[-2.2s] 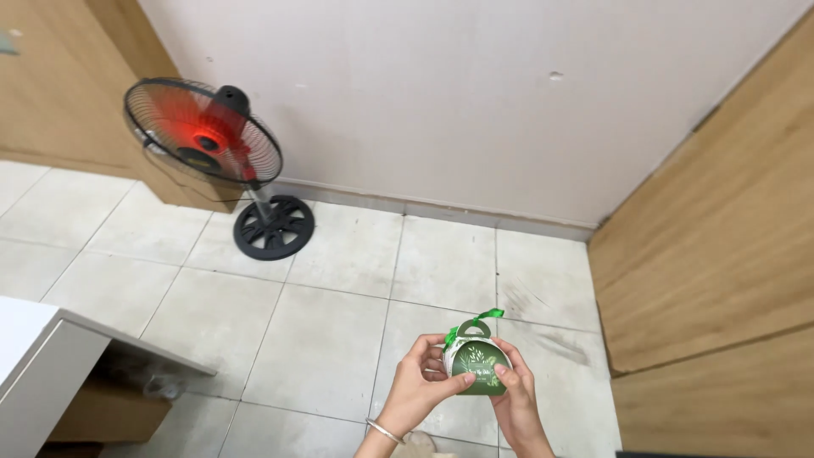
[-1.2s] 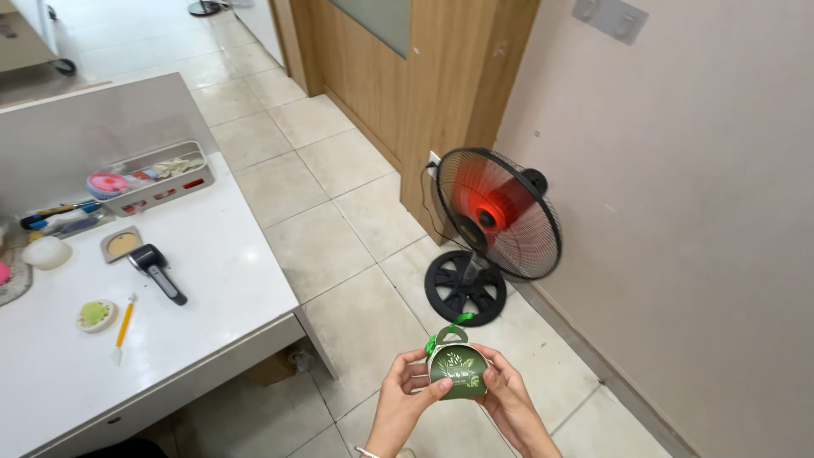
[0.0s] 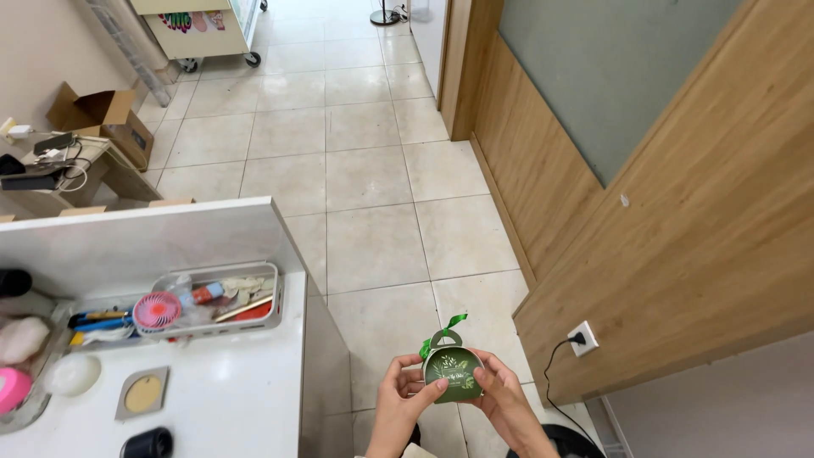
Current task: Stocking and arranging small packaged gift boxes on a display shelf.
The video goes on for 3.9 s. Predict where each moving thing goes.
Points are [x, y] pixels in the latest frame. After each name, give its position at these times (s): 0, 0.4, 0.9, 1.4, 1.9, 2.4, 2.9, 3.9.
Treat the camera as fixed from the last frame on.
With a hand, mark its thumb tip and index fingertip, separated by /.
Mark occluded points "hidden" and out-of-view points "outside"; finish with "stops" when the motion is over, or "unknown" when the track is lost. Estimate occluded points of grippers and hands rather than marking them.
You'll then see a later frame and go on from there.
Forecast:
green leaf-print gift box with ribbon: [452, 370] [427, 227] [415, 142] [423, 73] [405, 32] outside outside outside
left hand: [443, 381]/[426, 358] [417, 230]/[405, 220] [405, 136]/[399, 138] [412, 71]/[409, 77] [394, 27]/[391, 34] outside outside outside
right hand: [483, 368]/[464, 354] [444, 225]/[438, 222] [428, 136]/[426, 139] [438, 60]/[432, 71] [418, 22]/[414, 34] outside outside outside

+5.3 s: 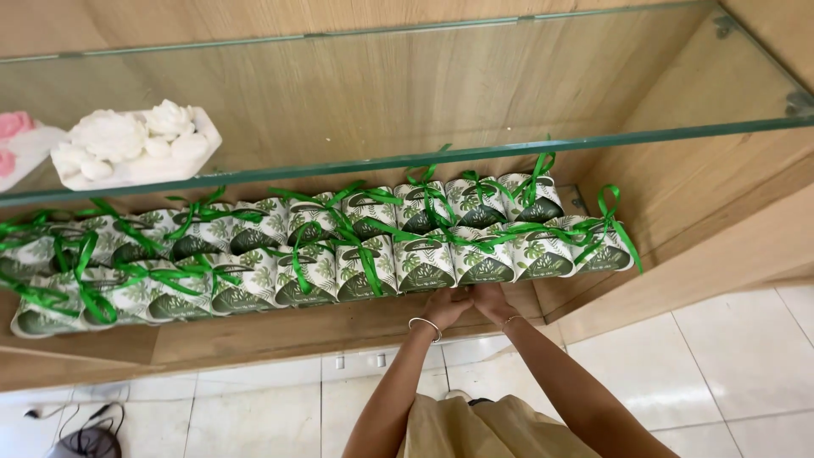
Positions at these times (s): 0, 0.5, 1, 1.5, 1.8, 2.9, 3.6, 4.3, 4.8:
left hand: [474, 301]/[468, 292] [451, 330]/[450, 317] [533, 356]/[536, 349] [810, 434]/[812, 424] outside outside outside outside outside
right hand: [467, 283]/[467, 275] [489, 302]/[492, 280] [606, 396]/[619, 387] outside outside outside outside outside outside

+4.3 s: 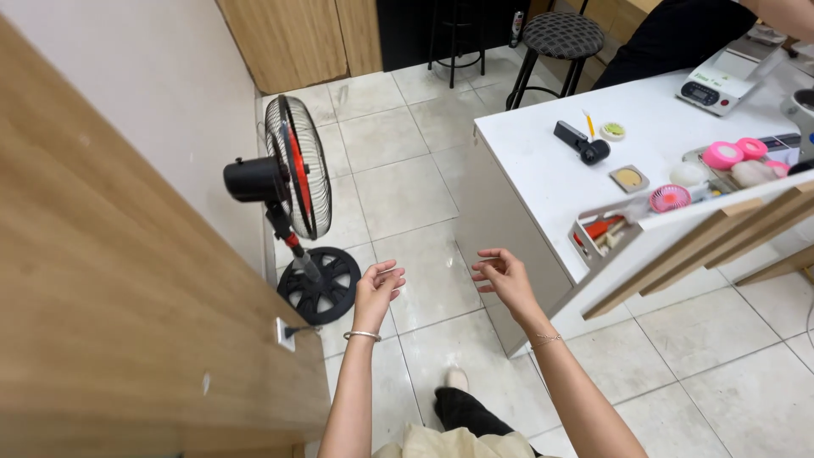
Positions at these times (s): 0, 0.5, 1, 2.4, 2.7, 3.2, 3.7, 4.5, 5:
left hand: [397, 272]/[394, 263] [399, 149]/[398, 146] [399, 82]/[400, 81] outside outside outside outside outside outside
right hand: [485, 264]/[480, 253] [463, 130]/[457, 129] [452, 75]/[448, 74] outside outside outside outside outside outside

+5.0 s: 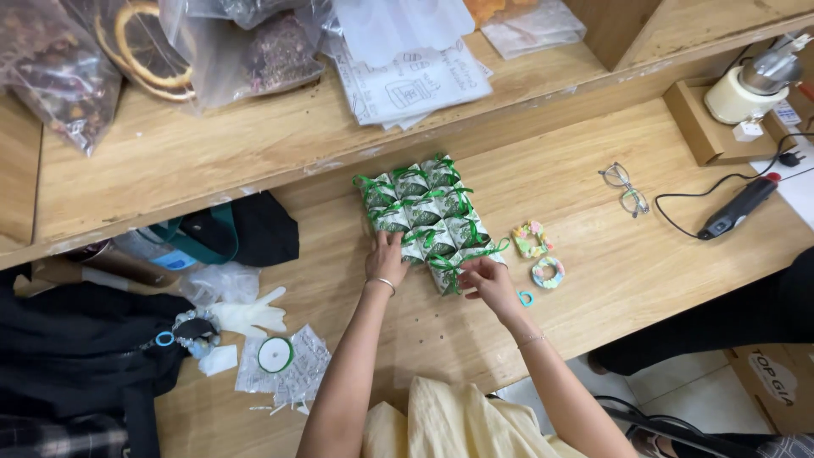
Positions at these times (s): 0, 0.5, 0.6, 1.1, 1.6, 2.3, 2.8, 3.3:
green leaf-print gift box with ribbon: [392, 228] [394, 263] [382, 272] [382, 332] outside outside outside outside
left hand: [407, 262]/[402, 234] [397, 274]/[381, 257] [388, 281]/[369, 267] [389, 335]/[360, 323] outside outside outside outside
right hand: [469, 268]/[462, 266] [455, 259]/[449, 257] [448, 254]/[439, 251] [389, 305]/[373, 287] [350, 456]/outside outside outside outside

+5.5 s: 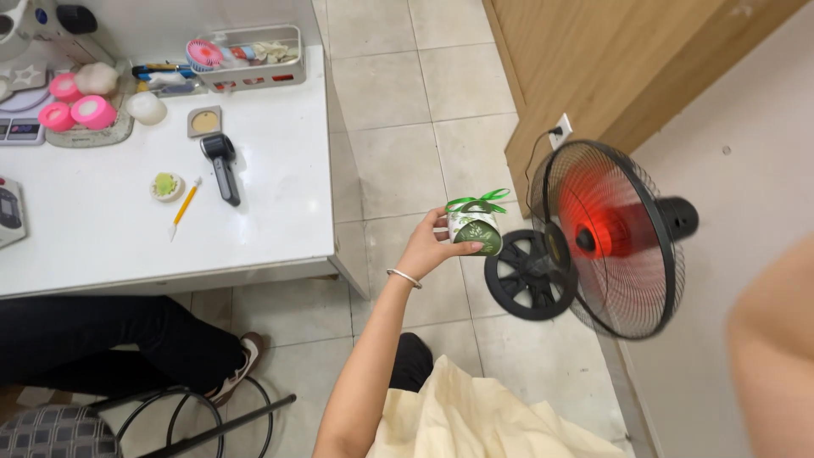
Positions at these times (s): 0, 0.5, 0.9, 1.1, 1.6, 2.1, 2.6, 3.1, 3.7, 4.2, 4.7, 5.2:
green leaf-print gift box with ribbon: [474, 228] [421, 79] [416, 17] outside outside outside outside outside outside outside outside outside
left hand: [476, 247]/[452, 208] [419, 79]/[403, 70] [414, 14]/[401, 12] outside outside outside outside outside outside outside outside outside

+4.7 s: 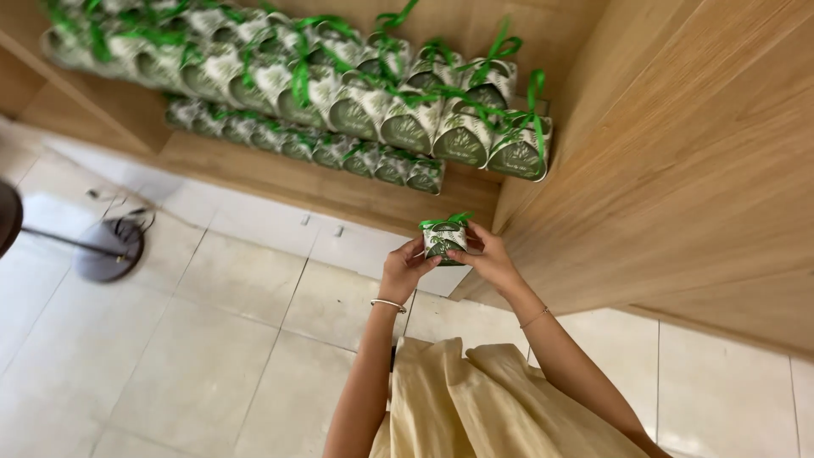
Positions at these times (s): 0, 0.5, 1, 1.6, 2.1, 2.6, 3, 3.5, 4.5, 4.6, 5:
green leaf-print gift box with ribbon: [445, 242] [456, 200] hidden hidden hidden hidden hidden hidden hidden hidden hidden
left hand: [437, 259]/[429, 235] [446, 213]/[441, 202] [450, 189]/[453, 199] [468, 229]/[470, 230] [527, 307]/[528, 309] [697, 417]/[698, 419] outside outside outside outside outside
right hand: [448, 253]/[458, 221] [457, 205]/[474, 191] [465, 188]/[484, 185] [478, 220]/[480, 217] [553, 342]/[550, 341] outside outside outside outside outside outside

